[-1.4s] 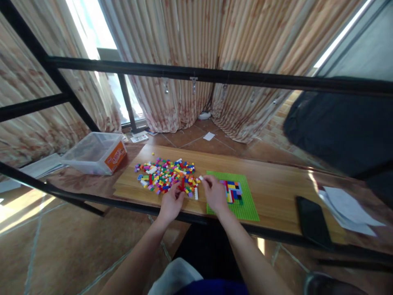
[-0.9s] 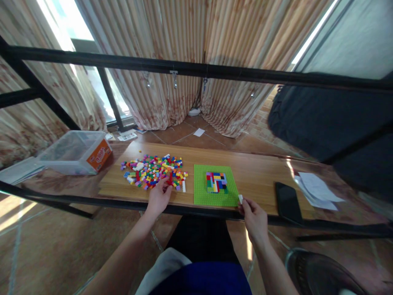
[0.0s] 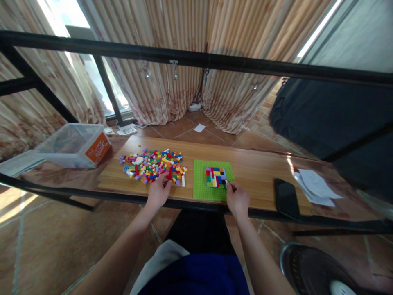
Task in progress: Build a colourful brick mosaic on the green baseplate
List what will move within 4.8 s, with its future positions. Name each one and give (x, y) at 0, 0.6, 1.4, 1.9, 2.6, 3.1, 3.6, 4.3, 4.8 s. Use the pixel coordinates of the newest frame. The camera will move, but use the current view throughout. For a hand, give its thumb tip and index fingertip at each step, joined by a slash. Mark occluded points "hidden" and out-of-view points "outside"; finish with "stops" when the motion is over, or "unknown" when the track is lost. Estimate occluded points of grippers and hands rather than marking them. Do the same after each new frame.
left hand: (170, 180)/(170, 174) (171, 181)/(171, 175) (170, 182)/(171, 176) (167, 178)/(170, 172) (161, 162)/(166, 162) (163, 163)/(166, 163) (180, 158)/(181, 162) (224, 185)/(222, 187) (226, 185)/(223, 187)
right hand: (229, 184)/(227, 186) (228, 183)/(227, 186) (237, 181)/(234, 186) (240, 184)/(239, 186) (238, 183)/(236, 182) stops

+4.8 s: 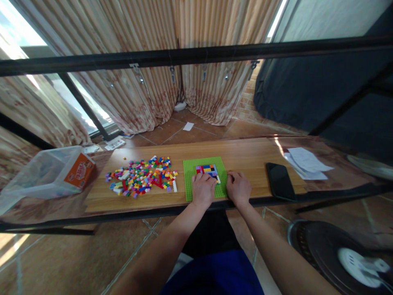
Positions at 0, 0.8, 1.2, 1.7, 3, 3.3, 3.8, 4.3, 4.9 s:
left hand: (218, 182)/(217, 184) (215, 183)/(217, 184) (215, 184)/(217, 185) (215, 185)/(217, 183) (199, 196)/(203, 186) (193, 198)/(196, 186) (156, 195)/(158, 186) (135, 179)/(140, 171) (154, 175)/(160, 174)

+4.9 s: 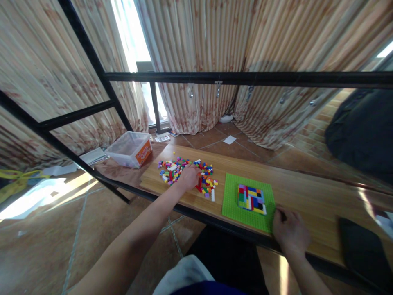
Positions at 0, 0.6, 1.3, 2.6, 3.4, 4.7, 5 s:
small yellow brick: hidden hidden hidden (233, 205) (235, 208) (240, 258) (238, 264)
small orange brick: hidden hidden hidden (230, 200) (232, 206) (240, 247) (253, 239)
left hand: (197, 175)/(201, 176) (212, 183)/(213, 181) (207, 183)/(213, 184) (223, 192)/(225, 194) (232, 207)/(236, 210) (242, 252)/(245, 238) (240, 259)/(245, 248)
right hand: (279, 211)/(277, 210) (278, 211)/(277, 209) (279, 211)/(277, 209) (283, 210)/(278, 208) (237, 211)/(234, 204) (244, 247)/(239, 253) (258, 237)/(253, 237)

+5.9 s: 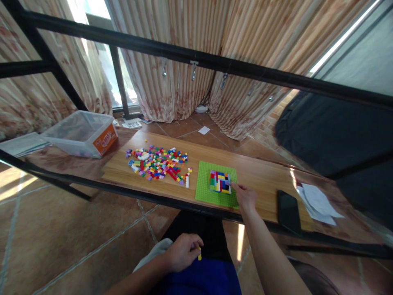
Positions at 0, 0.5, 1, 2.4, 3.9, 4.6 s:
left hand: (200, 253)/(204, 251) (199, 252)/(204, 250) (200, 252)/(204, 250) (200, 250)/(204, 249) (204, 198)/(207, 192) (204, 198)/(207, 192)
right hand: (232, 181)/(232, 186) (229, 180)/(230, 185) (229, 178)/(228, 185) (229, 181)/(229, 185) (226, 187)/(224, 187) (225, 187)/(225, 186)

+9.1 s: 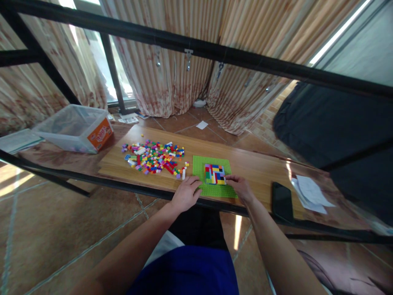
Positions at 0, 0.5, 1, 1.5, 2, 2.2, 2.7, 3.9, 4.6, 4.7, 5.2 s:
green baseplate with brick mosaic: (214, 176) (214, 176) (214, 176) (214, 176) (213, 178) (214, 180) (215, 180) (214, 180) (213, 181) (213, 180) (232, 181)
left hand: (201, 190)/(204, 185) (201, 191)/(204, 186) (201, 191)/(204, 186) (201, 191)/(204, 185) (201, 191)/(204, 175) (201, 192)/(205, 175) (202, 191)/(206, 176) (202, 190)/(207, 173) (196, 189)/(205, 172) stops
right hand: (225, 181)/(224, 180) (224, 180)/(224, 180) (224, 180)/(225, 180) (224, 180)/(224, 180) (223, 183)/(224, 182) (224, 186)/(224, 184) (215, 188)/(217, 178) (229, 181)/(231, 173) (213, 188)/(217, 170) (213, 188)/(214, 169) (228, 178)/(236, 177)

